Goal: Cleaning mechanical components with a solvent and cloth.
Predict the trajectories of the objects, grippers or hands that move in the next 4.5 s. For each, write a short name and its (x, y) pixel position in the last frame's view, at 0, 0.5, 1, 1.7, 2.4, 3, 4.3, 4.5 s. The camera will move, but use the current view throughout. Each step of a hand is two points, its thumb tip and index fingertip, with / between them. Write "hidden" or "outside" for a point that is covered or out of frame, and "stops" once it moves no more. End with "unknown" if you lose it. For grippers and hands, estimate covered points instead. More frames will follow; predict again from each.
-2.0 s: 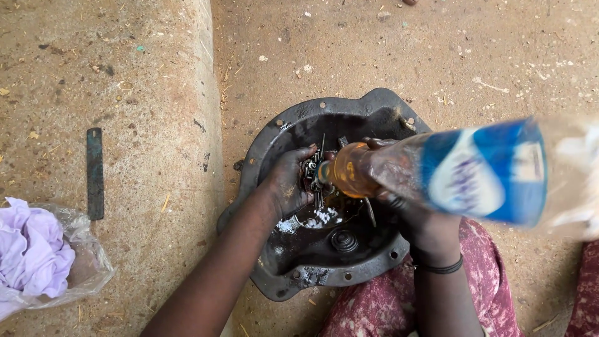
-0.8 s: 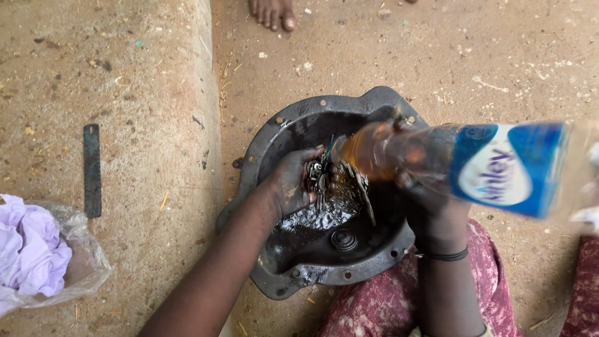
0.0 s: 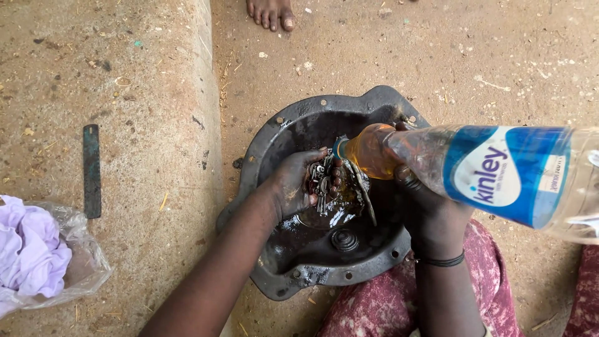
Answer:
plastic Kinley bottle with blue cap: (468, 166) (464, 159) (459, 165) (460, 170) (488, 164) (460, 161) (511, 109) (503, 171)
bunch of small metal pins and parts: (323, 179) (323, 178) (320, 179) (318, 184) (322, 177) (320, 177) (299, 169) (305, 161)
left hand: (322, 150)/(338, 166) (322, 151)/(338, 164) (322, 150)/(330, 169) (320, 152)/(332, 164) (323, 150)/(338, 163) (318, 150)/(334, 162) (310, 172)/(299, 184) (320, 162)/(305, 158)
right hand: (404, 172)/(428, 140) (401, 169)/(428, 135) (392, 184)/(404, 139) (396, 186)/(415, 139) (424, 172)/(450, 133) (401, 179)/(411, 148) (567, 135)/(536, 98) (518, 160)/(483, 145)

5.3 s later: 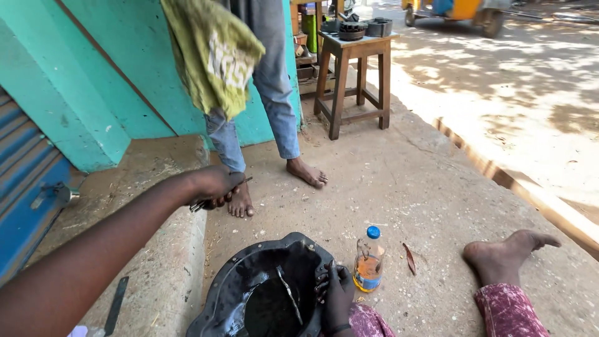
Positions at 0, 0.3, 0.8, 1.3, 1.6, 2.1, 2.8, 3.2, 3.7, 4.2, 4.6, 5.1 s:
bunch of small metal pins and parts: (208, 199) (195, 196) hidden hidden hidden hidden hidden hidden hidden hidden hidden hidden
left hand: (242, 178)/(233, 196) (236, 171)/(226, 189) (231, 158)/(215, 160) (211, 115)/(196, 117) (200, 97)/(191, 104) unknown
right hand: (330, 266)/(325, 270) (328, 265)/(322, 270) (326, 270)/(321, 276) (327, 273)/(323, 278) (326, 272)/(321, 278) (327, 267)/(320, 273) (266, 316)/(267, 316) (257, 302)/(250, 309) (261, 283)/(260, 288) (270, 293)/(267, 303) (241, 306)/(259, 293) (260, 297)/(255, 294)

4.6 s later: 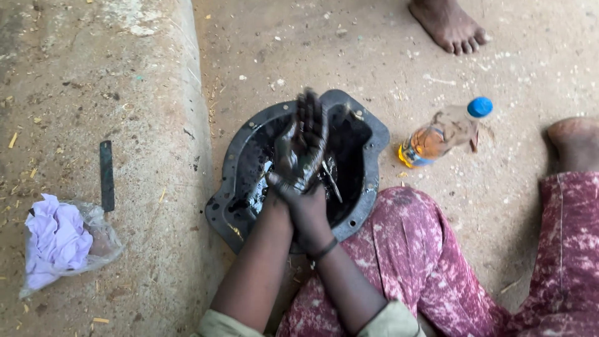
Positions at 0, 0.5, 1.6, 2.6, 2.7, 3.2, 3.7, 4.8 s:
left hand: (290, 114)/(292, 95) (277, 167)/(297, 159) (295, 196)/(290, 171) (326, 183)/(308, 178) (317, 177)/(301, 167) (309, 212)/(313, 199) (313, 197)/(283, 167) (329, 202)/(287, 163)
right hand: (273, 189)/(292, 170) (294, 177)/(286, 170) (332, 169)/(286, 166) (298, 189)/(295, 176) (288, 196)/(292, 177) (278, 214)/(275, 198) (340, 172)/(310, 156) (304, 186)/(300, 162)

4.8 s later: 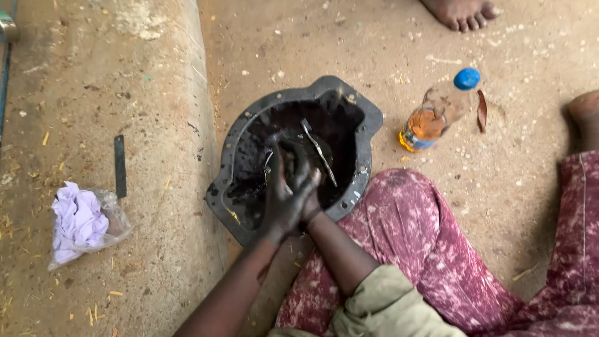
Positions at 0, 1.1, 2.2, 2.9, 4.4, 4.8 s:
left hand: (314, 179)/(277, 145) (278, 148)/(291, 156) (279, 180)/(264, 152) (307, 198)/(307, 162) (285, 197)/(284, 183) (299, 212)/(293, 156)
right hand: (295, 168)/(293, 146) (291, 192)/(274, 182) (291, 181)/(298, 170) (276, 180)/(281, 163) (265, 178)/(267, 159) (288, 152)/(273, 152)

